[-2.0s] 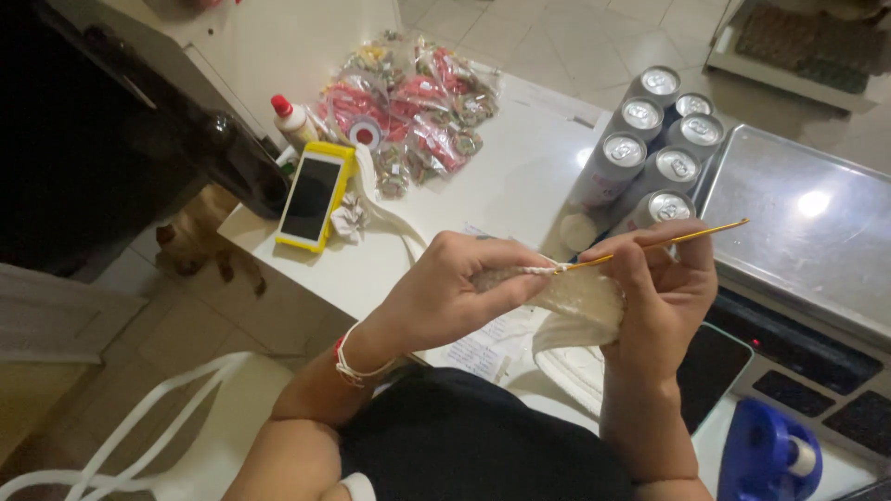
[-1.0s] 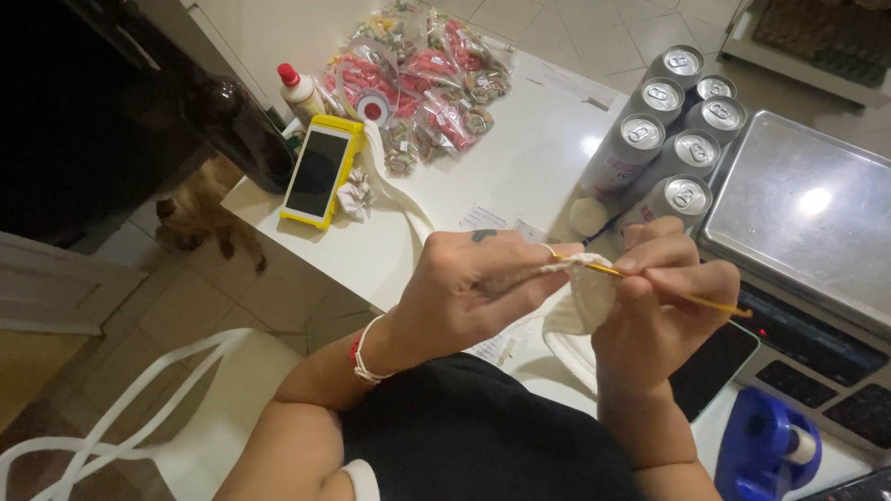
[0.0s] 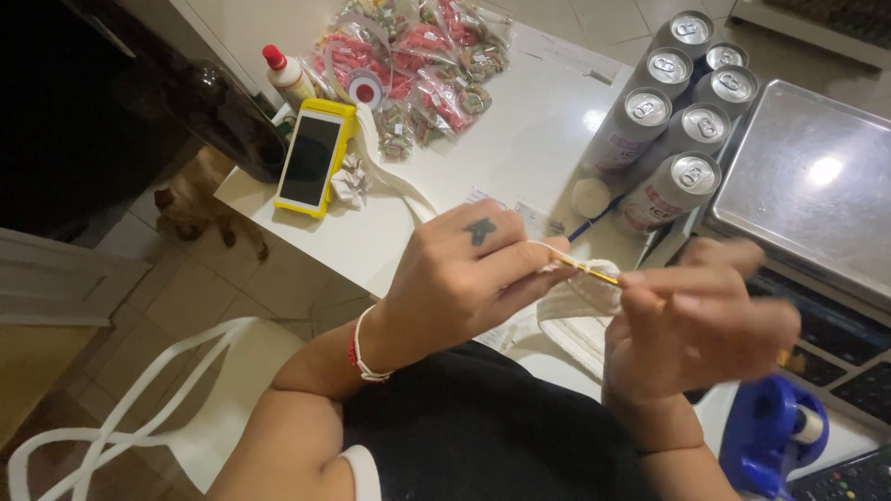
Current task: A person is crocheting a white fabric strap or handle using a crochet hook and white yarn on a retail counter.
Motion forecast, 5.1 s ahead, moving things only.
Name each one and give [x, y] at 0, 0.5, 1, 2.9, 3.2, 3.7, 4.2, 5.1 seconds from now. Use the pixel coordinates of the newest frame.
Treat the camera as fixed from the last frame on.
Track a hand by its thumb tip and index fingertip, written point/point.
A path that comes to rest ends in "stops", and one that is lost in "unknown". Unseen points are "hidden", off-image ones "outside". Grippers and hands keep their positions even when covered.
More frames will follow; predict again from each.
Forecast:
gold crochet hook: [613, 281] [632, 282] [684, 262] [557, 240] [668, 288] [636, 257] [573, 270] [666, 269]
white crocheted strap: [582, 292] [588, 307] [560, 324] [561, 270] [578, 287] [583, 294] [575, 281] [540, 344]
left hand: [571, 269]/[560, 253] [572, 296]/[592, 254] [560, 311]/[560, 312] [560, 268]/[561, 251] [565, 275]/[557, 266] [566, 280]/[573, 258] [567, 246]/[552, 251] [546, 332]/[547, 323]
right hand: [627, 277]/[689, 311] [628, 284]/[663, 290] [670, 266]/[698, 262] [570, 275]/[582, 293] [652, 270]/[693, 295] [637, 246]/[664, 259] [597, 311]/[603, 337] [658, 270]/[685, 266]

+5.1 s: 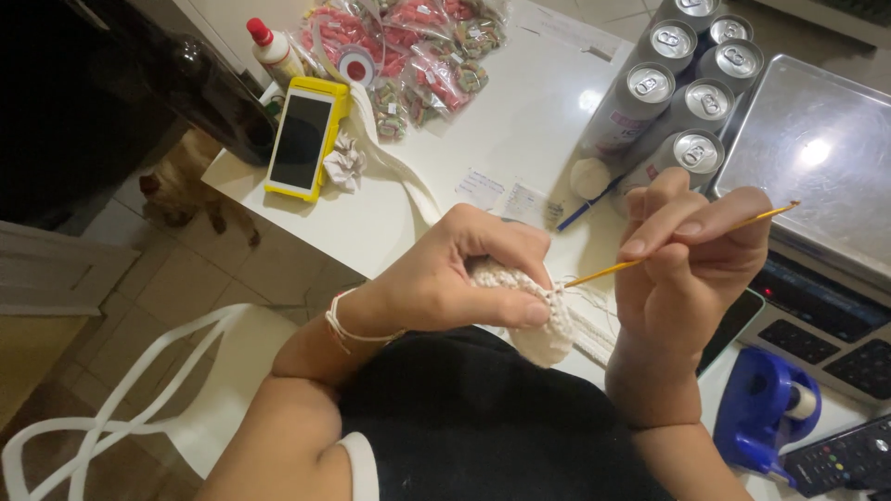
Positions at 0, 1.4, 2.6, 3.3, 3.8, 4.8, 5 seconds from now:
gold crochet hook: [674, 246] [686, 234] [661, 227] [569, 249] [675, 254] [619, 222] [652, 228]
white crocheted strap: [543, 326] [573, 263] [562, 285] [564, 274] [582, 297] [572, 285] [568, 274]
left hand: [549, 313]/[550, 305] [542, 244]/[544, 231] [538, 262]/[551, 254] [564, 244]/[550, 234] [565, 291]/[575, 264] [564, 280]/[558, 275] [565, 270]/[562, 252]
right hand: [666, 247]/[693, 243] [660, 218]/[680, 226] [661, 216]/[690, 224] [587, 282]/[600, 317] [669, 246]/[701, 253] [627, 212]/[641, 214] [656, 215]/[684, 219]

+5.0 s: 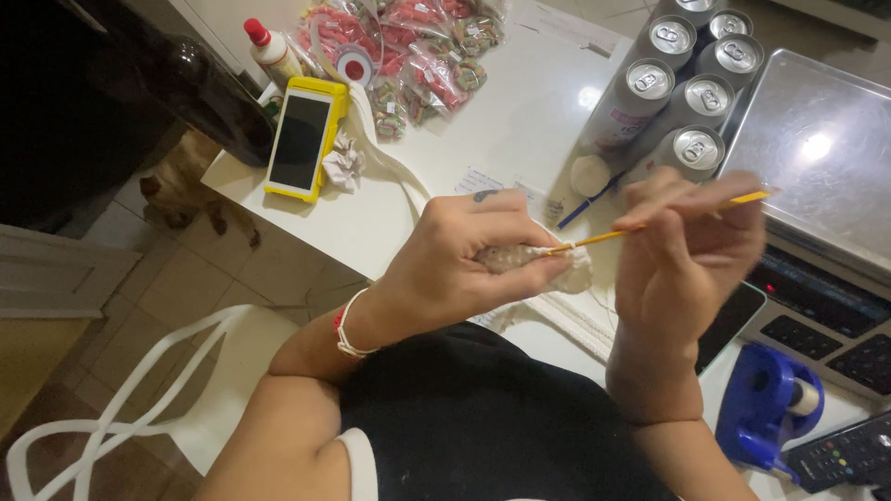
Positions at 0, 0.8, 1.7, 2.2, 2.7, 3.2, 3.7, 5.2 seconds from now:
gold crochet hook: [651, 224] [570, 246] [666, 242] [596, 268] [660, 252] [683, 250] [615, 225] [596, 253]
white crocheted strap: [568, 271] [584, 256] [563, 286] [579, 267] [584, 291] [550, 327] [550, 306] [577, 275]
left hand: [564, 267]/[562, 249] [564, 248]/[561, 234] [556, 266]/[561, 256] [567, 227]/[553, 228] [569, 278]/[564, 267] [552, 313]/[549, 310] [548, 289]/[545, 287] [566, 270]/[567, 248]
right hand: [656, 211]/[684, 215] [601, 274]/[584, 303] [680, 221]/[708, 233] [628, 291]/[633, 306] [662, 250]/[694, 252] [683, 252]/[707, 245] [626, 209]/[640, 213] [632, 273]/[667, 279]

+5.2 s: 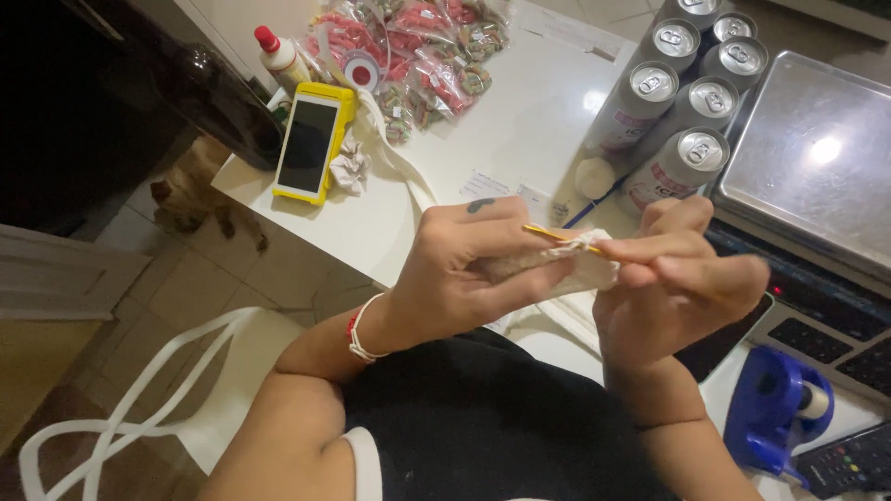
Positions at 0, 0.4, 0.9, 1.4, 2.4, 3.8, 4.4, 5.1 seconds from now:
gold crochet hook: [596, 249] [685, 243] [618, 254] [600, 252] [629, 221] [556, 230] [668, 241] [572, 247]
white crocheted strap: [578, 271] [570, 280] [584, 266] [589, 283] [571, 297] [548, 254] [555, 285] [568, 263]
left hand: [566, 267]/[568, 245] [561, 268]/[560, 254] [569, 249]/[564, 223] [572, 273]/[591, 235] [564, 287]/[564, 288] [547, 241]/[544, 223] [547, 270]/[552, 264] [559, 244]/[559, 229]
right hand: [631, 269]/[667, 274] [695, 228]/[722, 237] [657, 253]/[695, 273] [646, 270]/[680, 270] [642, 202]/[652, 210] [561, 259]/[593, 285] [685, 229]/[710, 235] [595, 284]/[600, 306]

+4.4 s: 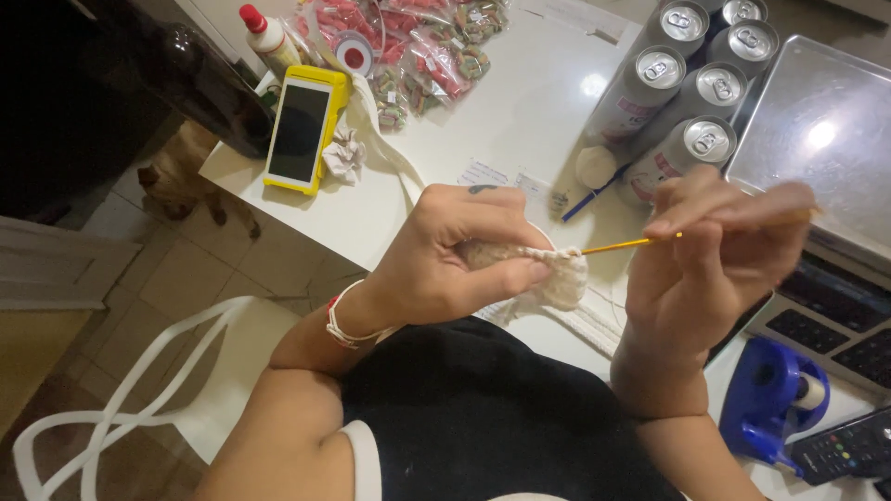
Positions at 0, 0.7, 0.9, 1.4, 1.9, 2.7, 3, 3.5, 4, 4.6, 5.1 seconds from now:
gold crochet hook: [679, 235] [578, 241] [590, 251] [689, 236] [675, 209] [679, 215] [621, 249] [570, 226] [698, 258] [610, 250] [621, 236]
white crocheted strap: [560, 281] [573, 257] [581, 276] [568, 297] [554, 302] [572, 251] [577, 241] [579, 237] [579, 265] [582, 237] [584, 261]
left hand: [551, 265]/[556, 259] [564, 238]/[564, 222] [565, 262]/[585, 220] [564, 283]/[550, 286] [560, 287]/[556, 285] [578, 250]/[570, 228] [570, 244]/[562, 223] [568, 246]/[571, 219] [571, 260]/[570, 242] [562, 213]/[557, 192] [570, 255]/[583, 206]
right hand: [698, 223]/[723, 229] [601, 280]/[607, 303] [617, 281]/[637, 289] [696, 230]/[717, 228] [682, 193]/[701, 194] [690, 199]/[720, 205] [722, 283]/[701, 279] [584, 263]/[603, 280] [715, 256]/[761, 253] [661, 267]/[685, 287] [648, 261]/[676, 251]

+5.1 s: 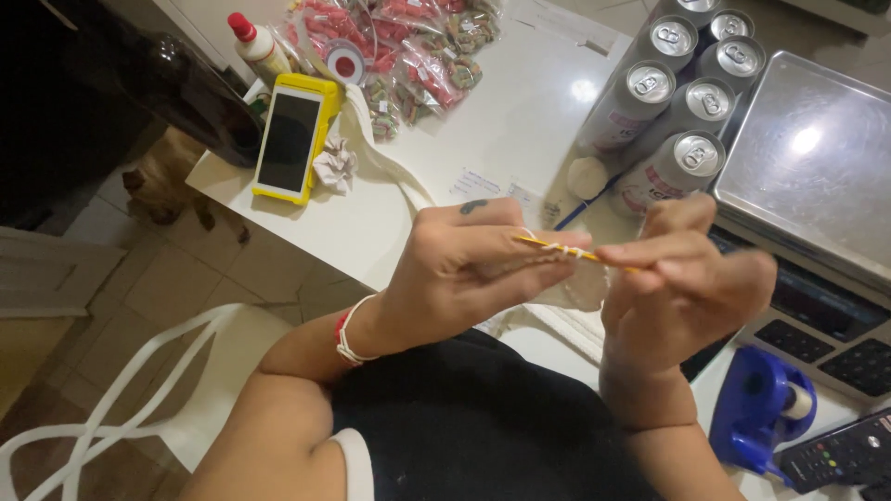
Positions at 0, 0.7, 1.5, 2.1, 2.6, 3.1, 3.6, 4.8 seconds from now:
gold crochet hook: [613, 262] [663, 248] [690, 264] [564, 276] [669, 284] [646, 250] [582, 277] [632, 245]
white crocheted strap: [576, 285] [538, 333] [571, 282] [574, 268] [588, 292] [585, 305] [584, 283] [554, 349]
left hand: [562, 278]/[575, 230] [552, 318]/[547, 317] [579, 284]/[560, 263] [565, 258]/[548, 255] [577, 300]/[549, 290] [573, 304]/[571, 278] [577, 251]/[564, 243] [559, 335]/[560, 329]
right hand: [640, 288]/[668, 277] [682, 232]/[690, 234] [705, 245]/[730, 261] [584, 332]/[595, 356] [691, 287]/[714, 285] [677, 232]/[688, 240] [623, 323]/[620, 351] [645, 223]/[655, 230]

